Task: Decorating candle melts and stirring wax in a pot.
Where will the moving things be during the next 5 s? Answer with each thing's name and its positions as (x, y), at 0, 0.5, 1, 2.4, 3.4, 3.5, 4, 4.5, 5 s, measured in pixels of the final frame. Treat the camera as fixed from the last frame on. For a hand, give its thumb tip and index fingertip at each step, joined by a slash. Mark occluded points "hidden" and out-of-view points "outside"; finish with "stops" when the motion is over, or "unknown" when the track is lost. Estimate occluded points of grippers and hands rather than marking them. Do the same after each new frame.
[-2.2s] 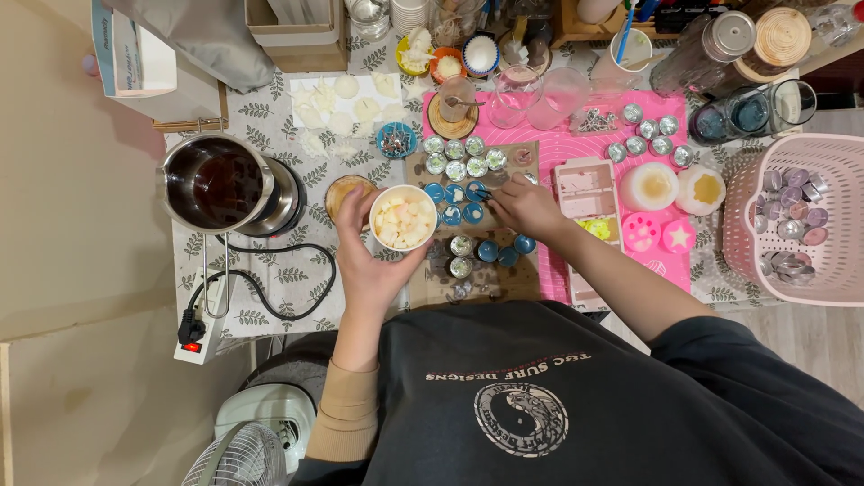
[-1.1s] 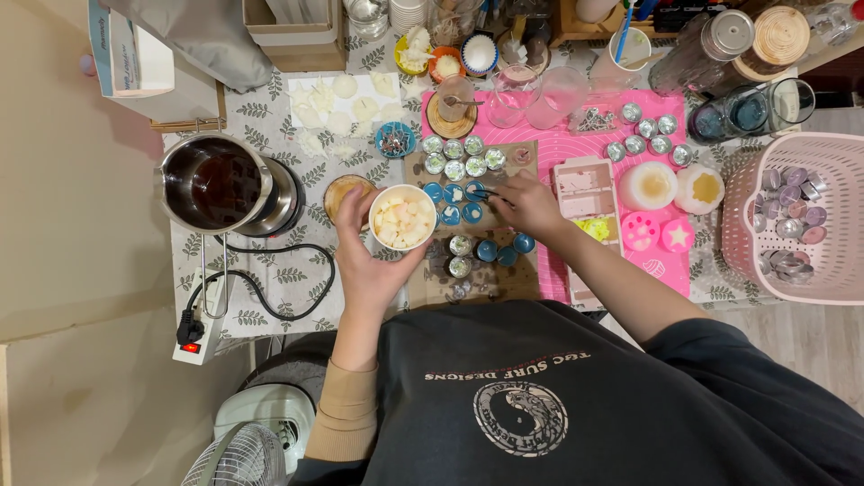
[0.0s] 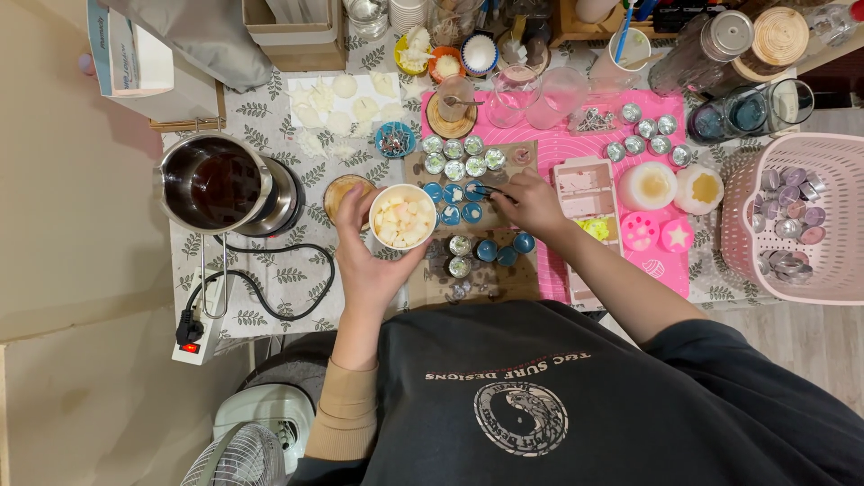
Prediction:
paper cup of wax chunks: (402, 217) (403, 217) (403, 217) (402, 215) (403, 215) (403, 215) (407, 219) (439, 230) (444, 236)
black tweezers: (491, 192) (489, 191) (489, 192) (495, 188) (494, 188) (494, 188) (507, 175) (481, 212) (463, 211)
left hand: (428, 236)/(356, 185) (427, 236)/(357, 186) (429, 236)/(357, 186) (429, 236)/(357, 184) (431, 235)/(360, 184) (429, 235)/(358, 184) (434, 239)/(361, 186) (462, 256)/(397, 194) (464, 257)/(410, 200)
right hand: (495, 197)/(497, 191) (494, 198)/(496, 190) (493, 200)/(497, 194) (494, 189)/(499, 184) (496, 194)/(498, 187) (495, 193)/(497, 187) (509, 179)/(512, 171) (512, 226)/(497, 195) (499, 222)/(483, 201)

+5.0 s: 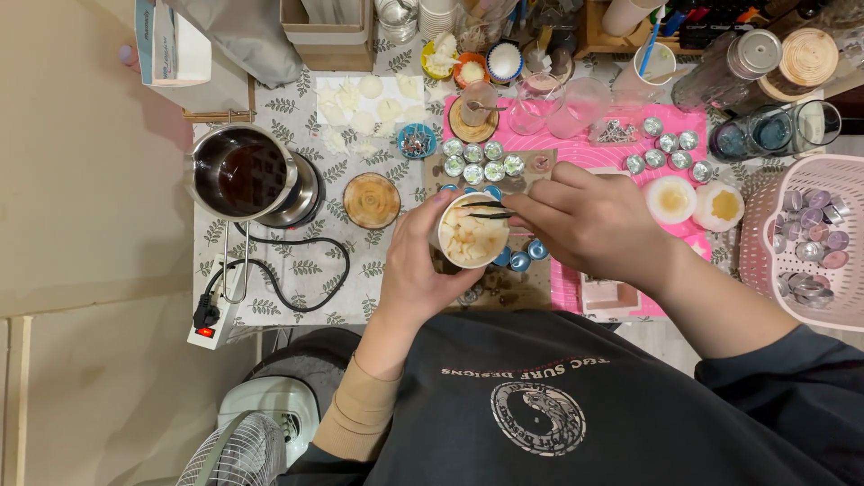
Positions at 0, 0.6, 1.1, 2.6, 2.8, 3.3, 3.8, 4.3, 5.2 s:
paper cup of wax chunks: (471, 232) (383, 216) (371, 224) (379, 220) (380, 220) (385, 219) (430, 216) (474, 233) (404, 248)
black tweezers: (491, 209) (504, 190) (464, 193) (464, 194) (464, 194) (465, 194) (546, 164) (517, 225) (426, 227)
left hand: (487, 256)/(443, 195) (412, 233)/(336, 181) (402, 239)/(323, 193) (408, 236)/(331, 187) (407, 235)/(331, 189) (415, 236)/(337, 187) (456, 241)/(383, 178) (488, 261)/(450, 198) (423, 274)/(376, 208)
right hand: (526, 223)/(512, 201) (522, 197)/(521, 183) (475, 199)/(470, 188) (472, 200)/(471, 191) (472, 199)/(469, 188) (473, 199)/(472, 191) (561, 171)/(559, 164) (531, 236)/(538, 209) (439, 238)/(444, 224)

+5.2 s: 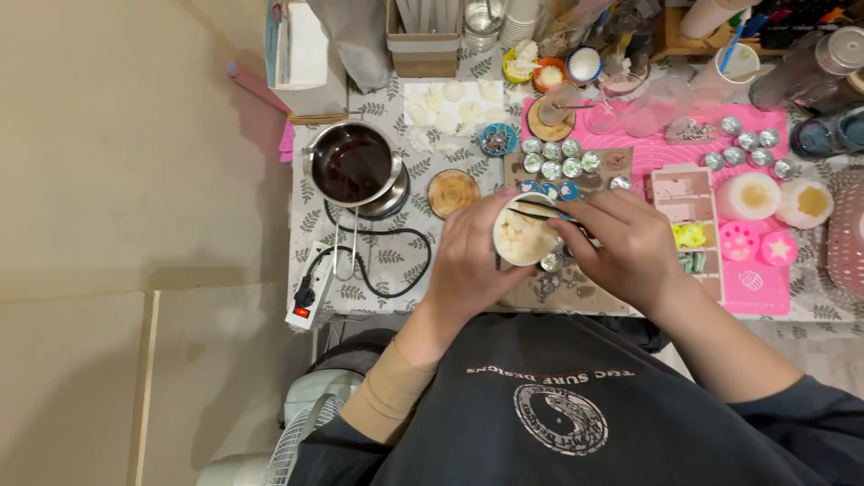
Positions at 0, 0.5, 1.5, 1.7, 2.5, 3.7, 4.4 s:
paper cup of wax chunks: (527, 231) (557, 221) (550, 240) (550, 239) (568, 241) (642, 259) (546, 236)
black tweezers: (544, 212) (654, 218) (606, 245) (606, 245) (613, 247) (665, 256) (668, 252)
small white wax chunk: hidden (630, 208) (608, 247) stops
left hand: (536, 257)/(509, 192) (576, 251)/(518, 174) (571, 260)/(509, 207) (572, 260)/(511, 207) (588, 264)/(532, 206) (627, 279)/(654, 235) (564, 253)/(513, 206)
right hand: (556, 222)/(564, 208) (671, 227)/(676, 213) (610, 260)/(612, 251) (612, 262)/(614, 252) (620, 256)/(625, 248) (667, 267)/(682, 254) (678, 258)/(686, 251)

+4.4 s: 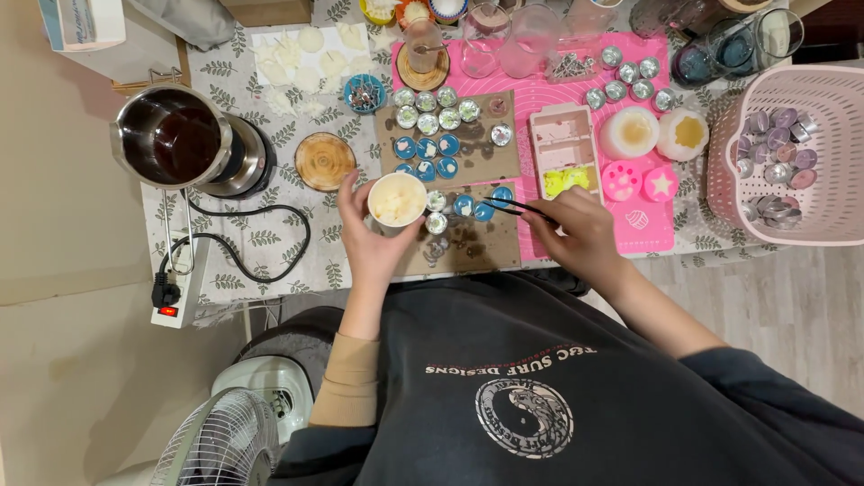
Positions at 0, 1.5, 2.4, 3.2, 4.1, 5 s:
paper cup of wax chunks: (397, 201) (370, 210) (416, 205) (418, 206) (422, 208) (466, 216)
black tweezers: (516, 208) (458, 210) (506, 210) (504, 211) (506, 204) (501, 229)
small white wax chunk: hidden (447, 214) (489, 208) stops
left hand: (421, 218)/(354, 172) (398, 225)/(327, 185) (439, 223)/(377, 172) (442, 225)/(381, 174) (445, 228)/(383, 174) (472, 241)/(449, 185)
right hand: (526, 213)/(531, 206) (467, 216)/(472, 208) (513, 216)/(518, 210) (511, 219)/(514, 209) (511, 211)/(515, 203) (522, 234)/(516, 215)

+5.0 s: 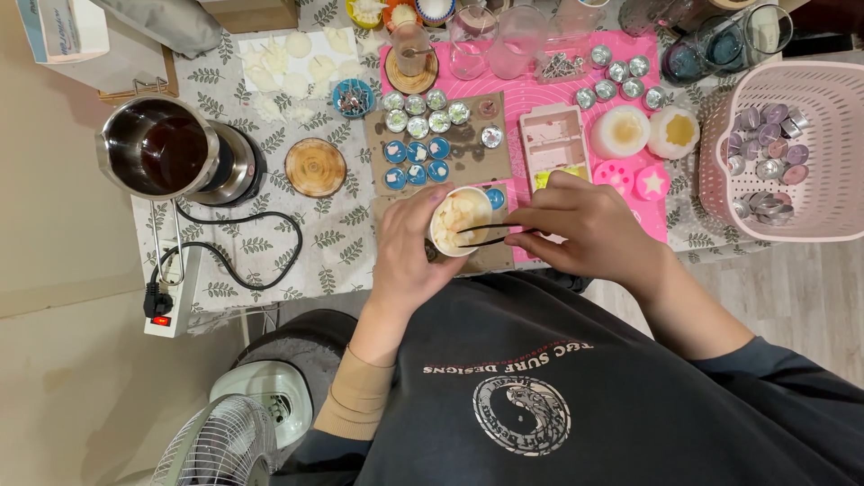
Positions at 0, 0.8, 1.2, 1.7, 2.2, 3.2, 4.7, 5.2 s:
paper cup of wax chunks: (459, 223) (460, 224) (457, 220) (413, 206) stops
black tweezers: (494, 235) (494, 239) (502, 230) (524, 196) (509, 195) (517, 192) (509, 196) (508, 196)
left hand: (466, 246)/(441, 192) (468, 249)/(442, 192) (470, 245)/(430, 188) (437, 228)/(369, 173) stops
right hand: (515, 239)/(508, 220) (518, 246)/(513, 231) (530, 240)/(529, 222) (532, 202)/(536, 196) (520, 207)/(521, 199) (523, 199)/(528, 192) (523, 211)/(518, 199) (523, 213)/(517, 199)

